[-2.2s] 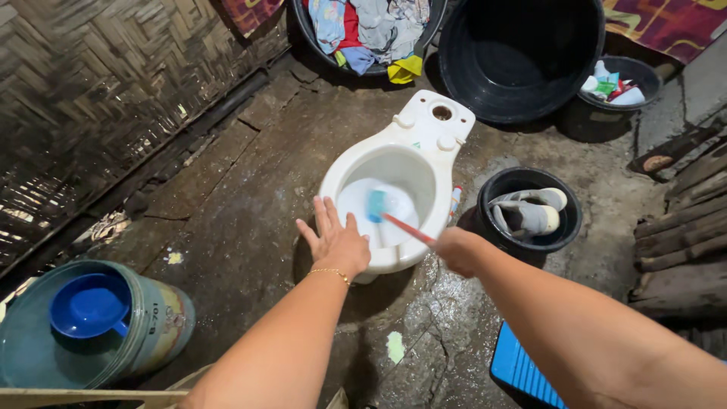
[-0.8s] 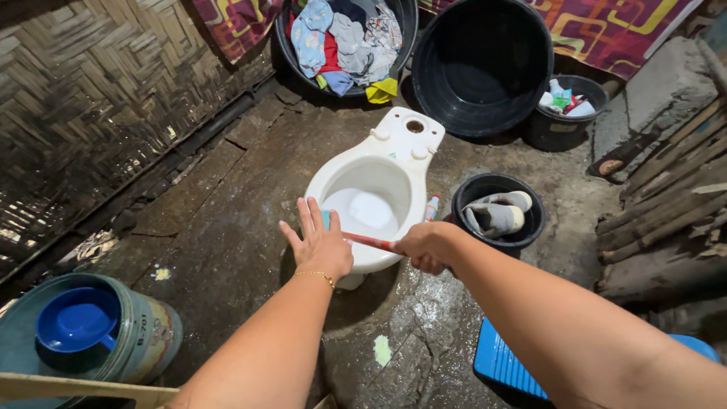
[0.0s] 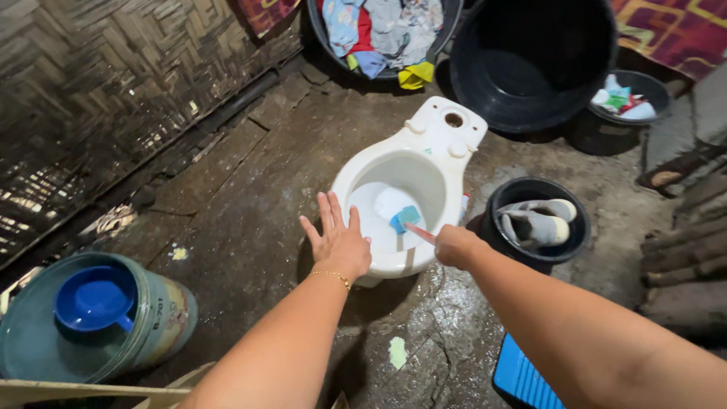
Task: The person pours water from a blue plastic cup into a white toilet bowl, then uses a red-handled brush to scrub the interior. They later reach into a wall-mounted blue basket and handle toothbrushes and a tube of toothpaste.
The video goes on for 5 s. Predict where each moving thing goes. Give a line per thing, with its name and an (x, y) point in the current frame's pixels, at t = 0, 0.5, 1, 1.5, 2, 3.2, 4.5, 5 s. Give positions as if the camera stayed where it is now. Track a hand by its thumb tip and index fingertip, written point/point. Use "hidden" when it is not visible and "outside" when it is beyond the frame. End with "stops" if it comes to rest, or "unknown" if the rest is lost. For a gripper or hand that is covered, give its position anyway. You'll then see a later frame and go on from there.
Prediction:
red-handled toilet brush: (421, 233) (407, 229) (408, 228) (397, 224) (397, 241) (437, 258) (411, 217) (435, 195)
left hand: (368, 241)/(351, 206) (369, 243)/(354, 209) (368, 240)/(353, 208) (371, 243)/(356, 207) (372, 244)/(358, 209) (391, 242)/(379, 197) (381, 228)/(365, 193) (379, 226)/(363, 195)
right hand: (443, 247)/(447, 249) (442, 259)/(445, 255) (437, 240)/(445, 241) (427, 242)/(434, 240) (430, 254)/(429, 252) (473, 258)/(486, 248) (419, 231)/(423, 246) (440, 219)/(445, 219)

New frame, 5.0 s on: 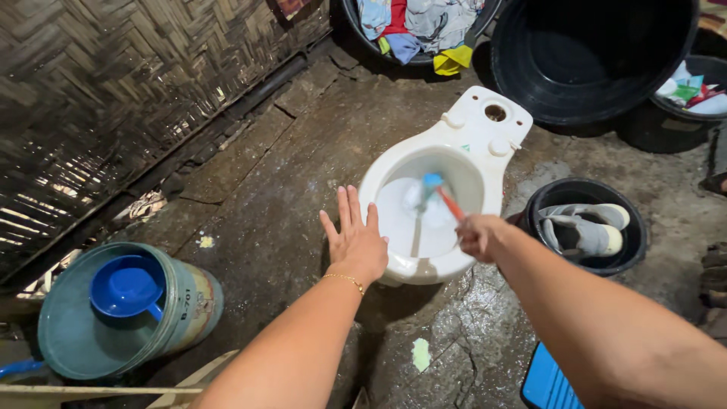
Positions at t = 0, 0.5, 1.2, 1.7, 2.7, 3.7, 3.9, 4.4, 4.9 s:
red-handled toilet brush: (450, 204) (437, 232) (438, 263) (452, 260) (403, 259) hidden hidden hidden hidden
left hand: (383, 240)/(368, 204) (395, 241)/(383, 205) (411, 248)/(401, 209) (416, 252)/(407, 212) (538, 256)/(532, 207) outside outside outside outside
right hand: (455, 227)/(460, 228) (458, 250)/(461, 246) (459, 281)/(456, 283) (474, 283)/(482, 300) (613, 296)/(653, 274) outside outside outside unknown

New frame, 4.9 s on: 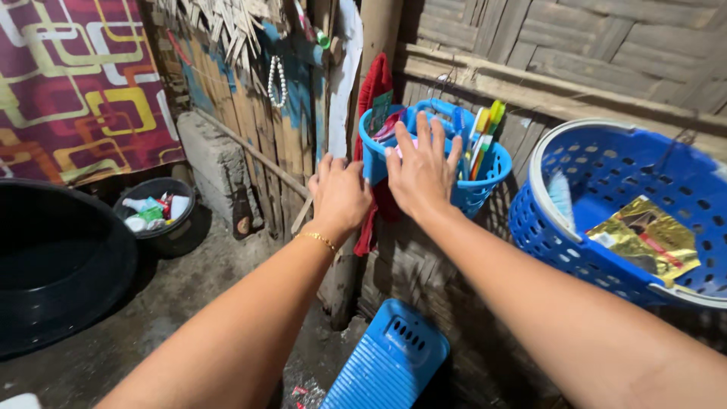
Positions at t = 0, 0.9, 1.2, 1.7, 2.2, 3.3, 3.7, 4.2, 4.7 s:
light blue plastic caddy: (437, 159) (418, 152) (416, 162) stops
yellow toothbrush: (488, 131) (488, 131) (488, 131) (477, 118) (465, 104) (482, 132) (482, 132) (495, 130) (484, 132)
orange toothbrush: (477, 161) (477, 161) (472, 152) (464, 133) (453, 112) (444, 128) (444, 128) (441, 147) (460, 135)
left hand: (364, 185)/(359, 167) (382, 171)/(379, 142) (392, 166)/(389, 144) (404, 169)/(388, 138) (411, 158)/(398, 129) (440, 167)/(438, 150) (438, 171)/(436, 157) (450, 177)/(441, 165) (466, 160)/(461, 146)
right hand: (387, 154)/(396, 127) (392, 154)/(392, 141) (444, 159)/(481, 124) (445, 156)/(490, 124) (441, 127)/(458, 118) (443, 141)/(484, 142) (440, 146)/(480, 146) (453, 144)/(479, 159) (468, 140)/(479, 155)

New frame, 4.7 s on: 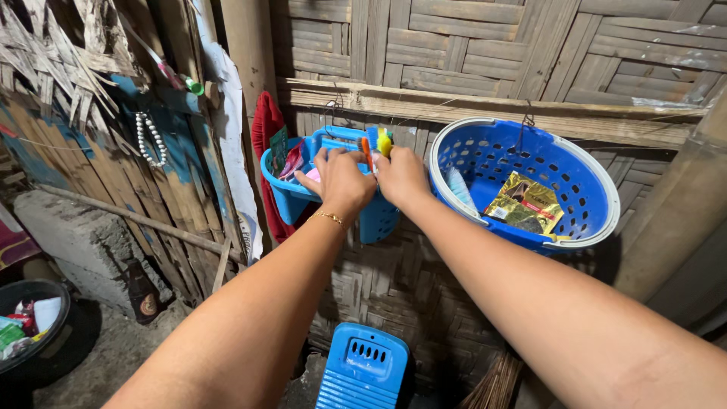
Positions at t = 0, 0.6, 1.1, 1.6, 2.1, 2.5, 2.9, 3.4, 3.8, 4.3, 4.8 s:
light blue plastic caddy: (335, 184) (336, 185) (331, 183) (331, 183) (332, 183) (331, 184) (332, 182) (335, 181) (332, 173) (340, 171) (342, 171)
yellow toothbrush: (385, 145) (381, 152) (379, 141) (372, 142) (348, 130) (327, 139) (326, 131) (254, 145) (195, 140) (228, 129) (256, 142)
orange toothbrush: (367, 156) (348, 163) (358, 166) (357, 161) (340, 148) (332, 155) (309, 144) (243, 139) (175, 131) (224, 122) (267, 145)
left hand: (377, 174)/(368, 162) (349, 163)/(346, 163) (363, 160)/(353, 165) (362, 154)/(353, 153) (358, 163)/(350, 159) (346, 158)/(337, 156) (327, 139)/(322, 144) (276, 134)/(281, 143) (208, 126)/(214, 139) (251, 131)/(243, 139) (267, 162)/(248, 144)
right hand: (374, 155)/(386, 166) (370, 170)/(386, 175) (365, 157)/(381, 159) (366, 156)/(378, 153) (351, 139)/(362, 145) (347, 144)/(343, 144) (347, 176)/(348, 173) (298, 161)/(300, 161) (299, 146)/(287, 136) (290, 161)/(298, 161) (300, 146)/(298, 143)

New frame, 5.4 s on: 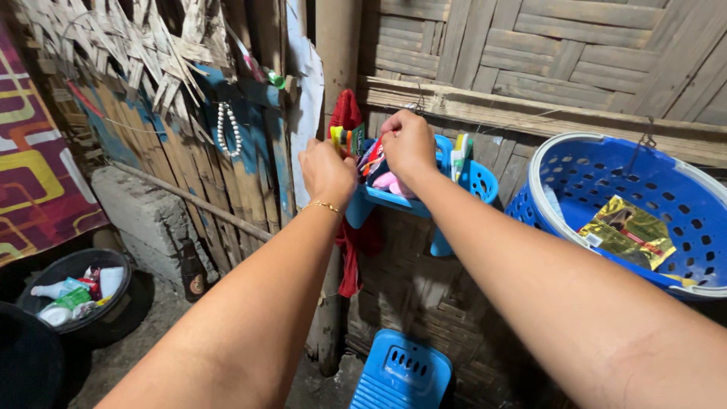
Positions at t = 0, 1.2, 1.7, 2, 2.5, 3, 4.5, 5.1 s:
light blue plastic caddy: (420, 184) (421, 182) (417, 192) (419, 195) (415, 195) (405, 193) (427, 189) (406, 178)
yellow toothbrush: (337, 141) (350, 149) stops
red and white toothpaste packet: (373, 157) (368, 154) (384, 142) (392, 142) (431, 129) hidden (469, 173) (469, 173)
blue and white toothbrush: (456, 165) (456, 165) (456, 165) (456, 165) (456, 165) (459, 169) (380, 133) (307, 125)
left hand: (353, 157)/(343, 155) (352, 171)/(346, 155) (365, 162)/(363, 159) (378, 165)/(373, 148) (402, 137)/(398, 132) (452, 172)/(448, 160) (382, 121)/(378, 122) (295, 106)/(295, 110)
right hand: (387, 136)/(387, 133) (365, 152)/(382, 131) (402, 123)/(400, 118) (410, 117)/(404, 114) (446, 147)/(448, 124) (472, 156)/(495, 127) (407, 170)/(415, 163) (376, 155)/(371, 141)

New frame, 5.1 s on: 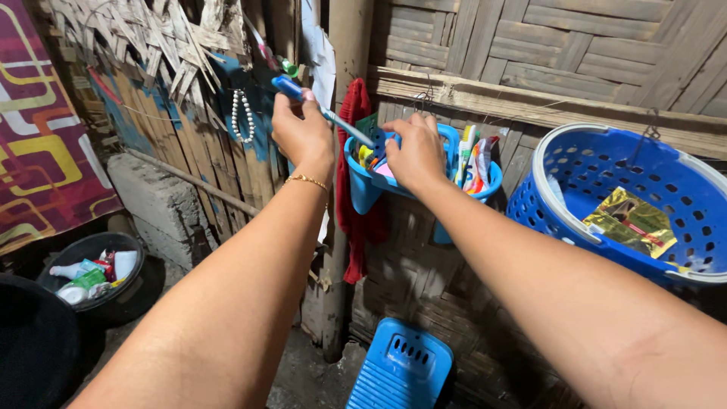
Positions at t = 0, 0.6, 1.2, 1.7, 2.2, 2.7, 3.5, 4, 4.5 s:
green sachet: (366, 128) (379, 137) (400, 113) (471, 103) (477, 125) (451, 146) (483, 157) (504, 163) hidden
purple sachet: (404, 157) (404, 157) (404, 157) (404, 157) (404, 157) (410, 138) (448, 89) (528, 117) hidden
left hand: (310, 93)/(310, 97) (368, 121)/(371, 142) (396, 118)/(397, 132) (454, 139)/(444, 101) (452, 159)/(449, 144) (416, 167)/(399, 155) (416, 133)/(422, 101) (470, 129)/(485, 104) (472, 169)/(477, 159)
right hand: (389, 144)/(384, 130) (388, 161)/(387, 138) (392, 153)/(402, 126) (471, 121)/(481, 125) (469, 146)/(491, 120) (453, 160)/(459, 148) (484, 159)/(498, 128) (493, 171)/(533, 121) (494, 164)/(515, 126)

